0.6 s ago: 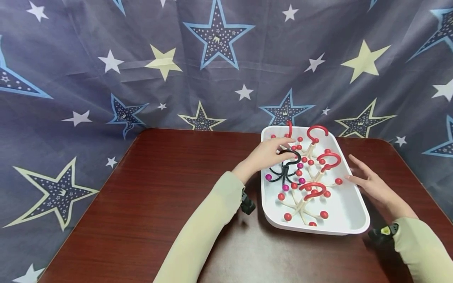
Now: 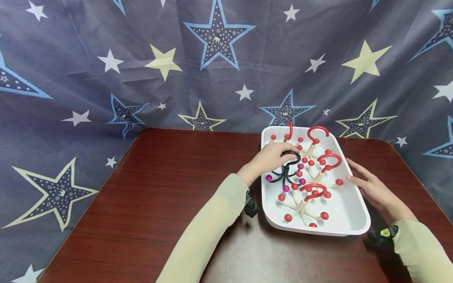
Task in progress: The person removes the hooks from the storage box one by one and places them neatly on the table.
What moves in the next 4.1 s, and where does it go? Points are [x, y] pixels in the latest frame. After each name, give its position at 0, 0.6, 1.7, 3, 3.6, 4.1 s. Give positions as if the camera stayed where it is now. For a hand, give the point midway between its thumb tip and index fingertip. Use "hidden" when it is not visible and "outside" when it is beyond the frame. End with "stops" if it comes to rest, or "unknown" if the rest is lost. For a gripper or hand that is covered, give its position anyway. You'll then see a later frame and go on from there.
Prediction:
black hook hanger with pink balls: [285, 169] [284, 164] [246, 141] [237, 144] stops
left hand: [293, 154] [291, 145] [247, 119] [239, 124] [251, 123] [286, 147]

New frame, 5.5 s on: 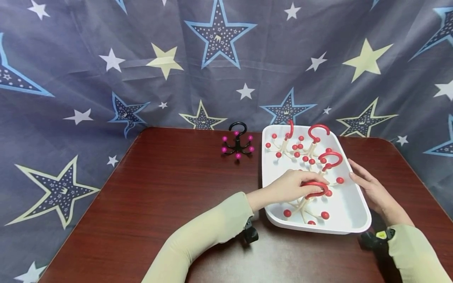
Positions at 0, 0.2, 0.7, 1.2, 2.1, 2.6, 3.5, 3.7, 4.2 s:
red and cream hook hanger: [304, 203] [303, 203] [299, 185] [283, 165] [233, 149] [215, 144] [213, 144] [214, 144] [217, 145]
left hand: [320, 187] [320, 187] [313, 165] [292, 141] [234, 125] [214, 122] [211, 124] [213, 124] [216, 126]

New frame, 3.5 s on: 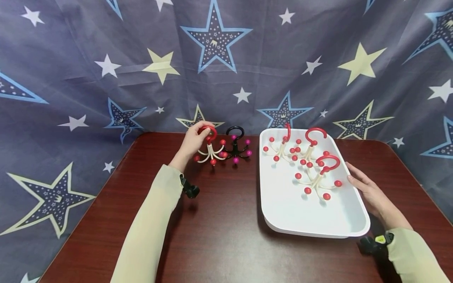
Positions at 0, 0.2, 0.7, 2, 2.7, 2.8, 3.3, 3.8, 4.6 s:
red and cream hook hanger: [320, 177] [320, 177] [320, 177] [320, 177] [320, 177] [320, 177] [319, 177] [317, 175] [290, 155]
left hand: [208, 128] [210, 128] [213, 130] [288, 133] [324, 149] [326, 151] [328, 157] [326, 153] [294, 130]

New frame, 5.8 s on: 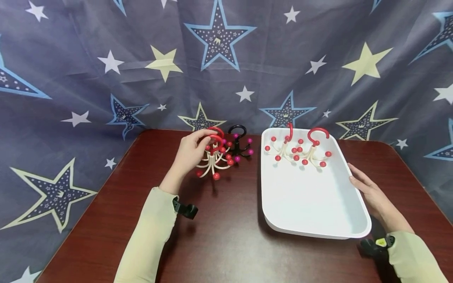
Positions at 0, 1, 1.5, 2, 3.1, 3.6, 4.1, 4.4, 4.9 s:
red and cream hook hanger: [212, 158] [196, 164] stops
left hand: [210, 135] [189, 143] [195, 139] [234, 133] [282, 130] [287, 129] [282, 128] [281, 126] [280, 119]

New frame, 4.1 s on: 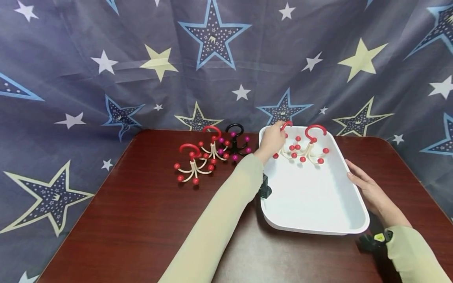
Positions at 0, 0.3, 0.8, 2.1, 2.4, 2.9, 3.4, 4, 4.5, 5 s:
red and cream hook hanger: [282, 145] [282, 144] [281, 138] [247, 148] [241, 155] [234, 161] [234, 167] stops
left hand: [279, 126] [278, 124] [277, 117] [239, 125] [231, 132] [226, 141] [224, 148] [228, 148] [258, 138] [288, 133]

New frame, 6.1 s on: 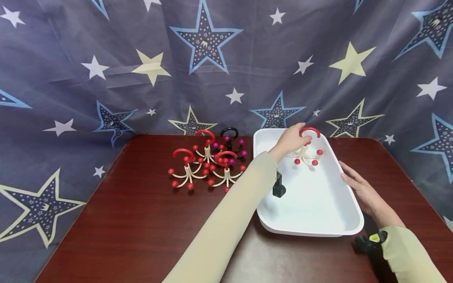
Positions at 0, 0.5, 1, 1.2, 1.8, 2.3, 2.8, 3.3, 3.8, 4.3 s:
red and cream hook hanger: [304, 149] [305, 149] [306, 151] [308, 150] [302, 142] [290, 141] [269, 158] [241, 173] [215, 187] [206, 189]
left hand: [302, 129] [306, 133] [305, 133] [307, 130] [300, 119] [285, 116] [262, 131] [233, 148] [204, 163] [194, 168]

